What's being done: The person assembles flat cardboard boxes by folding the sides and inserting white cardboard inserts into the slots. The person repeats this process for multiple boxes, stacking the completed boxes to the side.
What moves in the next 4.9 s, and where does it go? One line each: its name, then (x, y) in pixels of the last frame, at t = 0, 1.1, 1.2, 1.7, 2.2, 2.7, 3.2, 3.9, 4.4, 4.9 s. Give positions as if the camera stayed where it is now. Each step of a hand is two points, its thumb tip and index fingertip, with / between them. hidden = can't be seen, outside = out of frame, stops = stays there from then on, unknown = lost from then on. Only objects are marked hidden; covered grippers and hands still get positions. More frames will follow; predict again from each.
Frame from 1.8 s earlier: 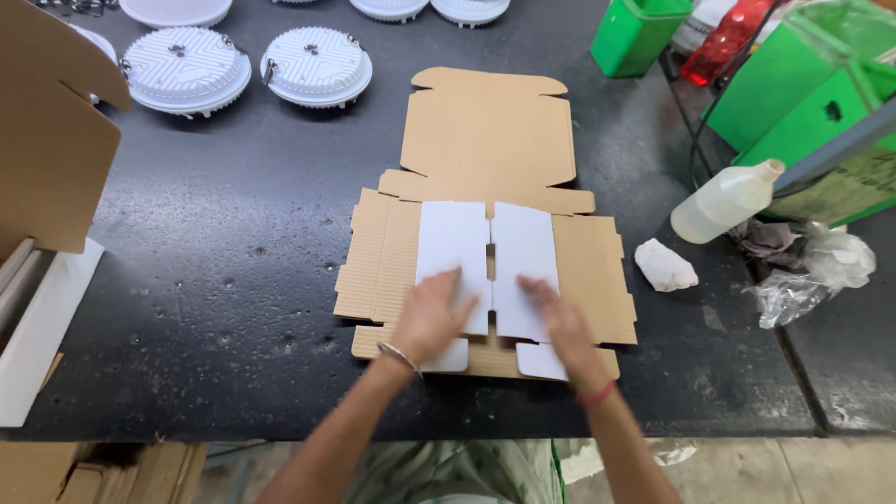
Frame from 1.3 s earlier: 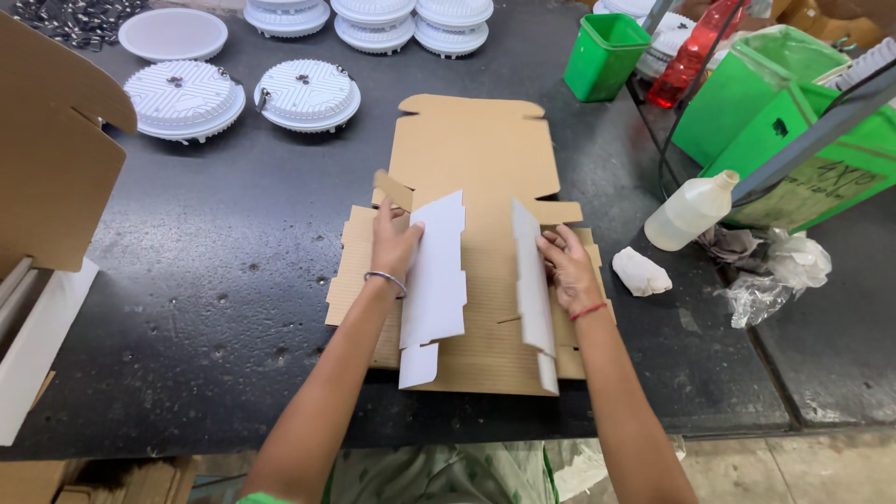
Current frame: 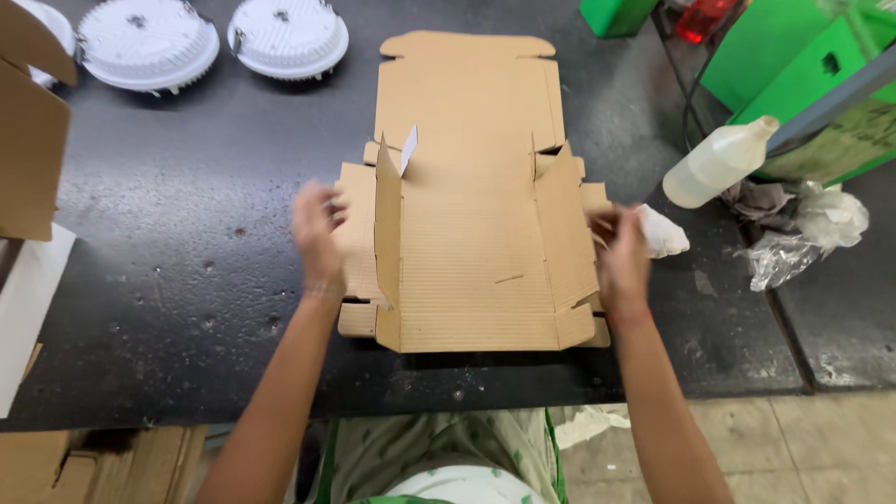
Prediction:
brown and white cardboard box: (473, 203) (473, 193) (475, 195) (468, 187) (476, 167) (482, 176) (462, 160) (451, 154) (452, 164) (412, 164)
left hand: (315, 185)/(336, 192) (288, 203)/(299, 185) (310, 163)/(331, 157) (379, 125)/(408, 141) (384, 164)/(373, 156) (424, 202)/(388, 182) (399, 196)/(379, 180) (426, 270)/(414, 231) (436, 283)/(453, 257) (435, 268)/(432, 258)
right hand: (636, 209)/(598, 212) (516, 297)/(500, 288) (507, 298)/(497, 291) (506, 306)/(493, 296) (493, 313)/(453, 291) (465, 326)/(467, 300) (442, 306)/(477, 270) (463, 300)/(470, 260) (495, 321)/(520, 272) (469, 282)/(473, 272)

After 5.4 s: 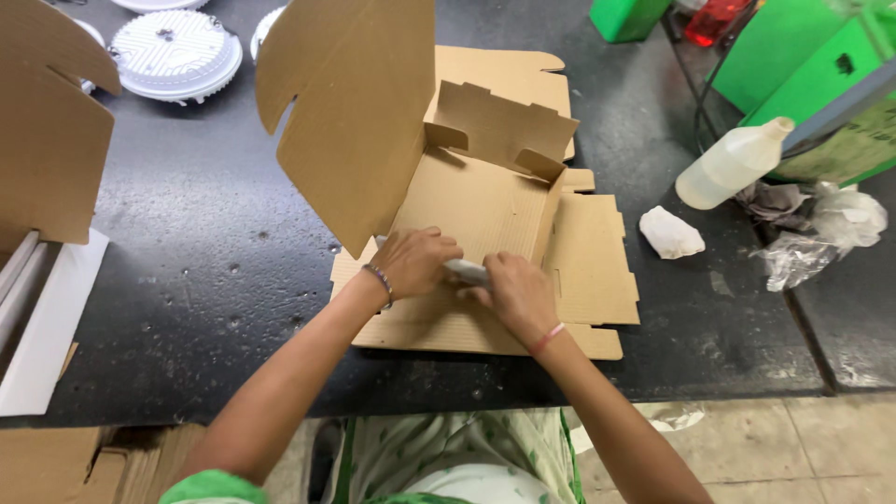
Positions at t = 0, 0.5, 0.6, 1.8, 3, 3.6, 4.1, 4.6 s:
brown and white cardboard box: (427, 168) (500, 211) (501, 207) (593, 219) (583, 215) (485, 184) outside outside
brown and white cardboard box: (581, 259) (581, 259) (581, 259) (581, 259) (581, 259) (581, 259) (581, 259) (497, 208)
left hand: (443, 270)/(445, 265) (426, 235)/(428, 219) (471, 351)/(456, 329) (477, 303)/(472, 297) (505, 303)/(490, 295) (427, 327)/(429, 311) outside outside
right hand: (469, 291)/(489, 275) (597, 301)/(569, 272) (569, 311)/(552, 292) (585, 304)/(561, 294) (531, 307)/(535, 288) (473, 319)/(476, 293) (439, 342)/(433, 331) (510, 343)/(506, 329)

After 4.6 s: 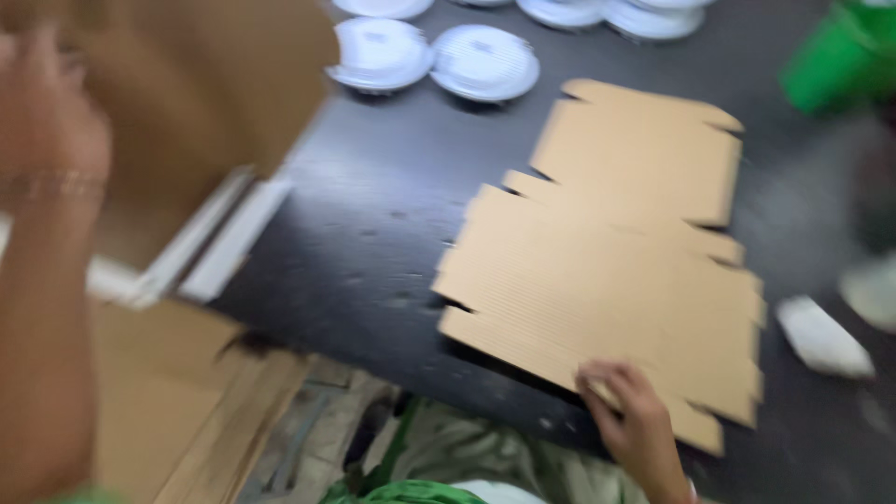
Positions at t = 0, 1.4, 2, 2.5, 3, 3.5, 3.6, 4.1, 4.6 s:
brown and white cardboard box: (161, 112) (339, 96) stops
brown and white cardboard box: (616, 252) (622, 261) (617, 248) (611, 263) (596, 258) (603, 244) (605, 231) (603, 250) (601, 254)
left hand: (80, 39)/(55, 22) (488, 300)/(490, 274) (589, 372)/(579, 309) (538, 205)/(534, 217) (556, 192)/(546, 197) (539, 194)/(532, 194) (538, 192)/(526, 189) (577, 220)/(570, 202) (531, 152)/(537, 199)
right hand: (588, 391)/(589, 375) (780, 398)/(776, 383) (577, 352)/(604, 320) (730, 280)/(714, 278) (663, 289)/(696, 278) (693, 290)/(692, 280) (699, 283)/(704, 270) (679, 255)/(715, 231) (689, 217)/(672, 222)

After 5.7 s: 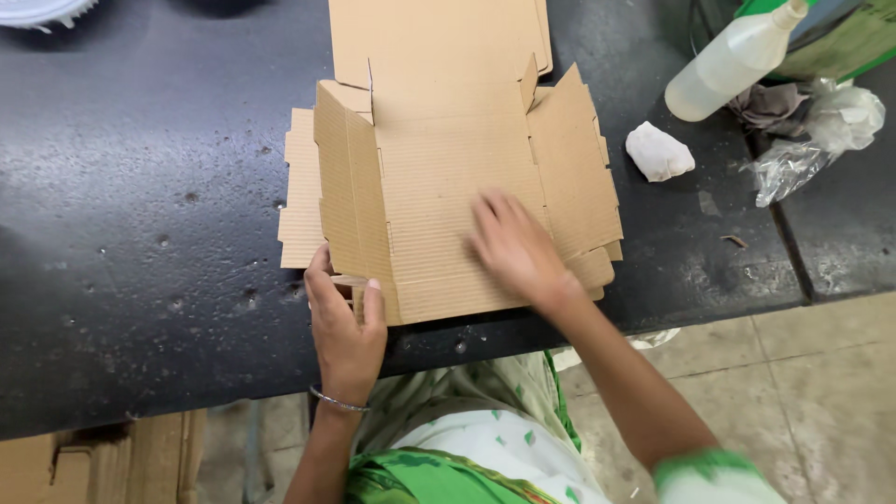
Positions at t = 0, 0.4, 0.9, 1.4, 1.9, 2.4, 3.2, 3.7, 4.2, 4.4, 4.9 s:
brown and white cardboard box: (451, 147) (452, 147) (456, 144) (454, 117) (453, 120) (460, 105) (454, 112) (443, 116) (437, 104) (431, 112) (461, 84)
left hand: (373, 278)/(323, 237) (394, 322)/(339, 303) (427, 301)/(419, 257) (214, 218)/(235, 196) (334, 47)/(361, 45) (349, 79)/(375, 97) (395, 150)/(352, 122) (379, 148)/(333, 131) (472, 227)/(469, 199) (472, 226)/(451, 211) (341, 156)/(380, 131)
right hand: (465, 235)/(478, 197) (628, 332)/(645, 294) (517, 334)/(523, 292) (516, 243)/(500, 237) (535, 246)/(510, 232) (515, 255)/(496, 245) (520, 270)/(482, 247) (422, 279)/(433, 232) (502, 242)/(506, 215) (494, 245)/(503, 224) (546, 247)/(539, 224)

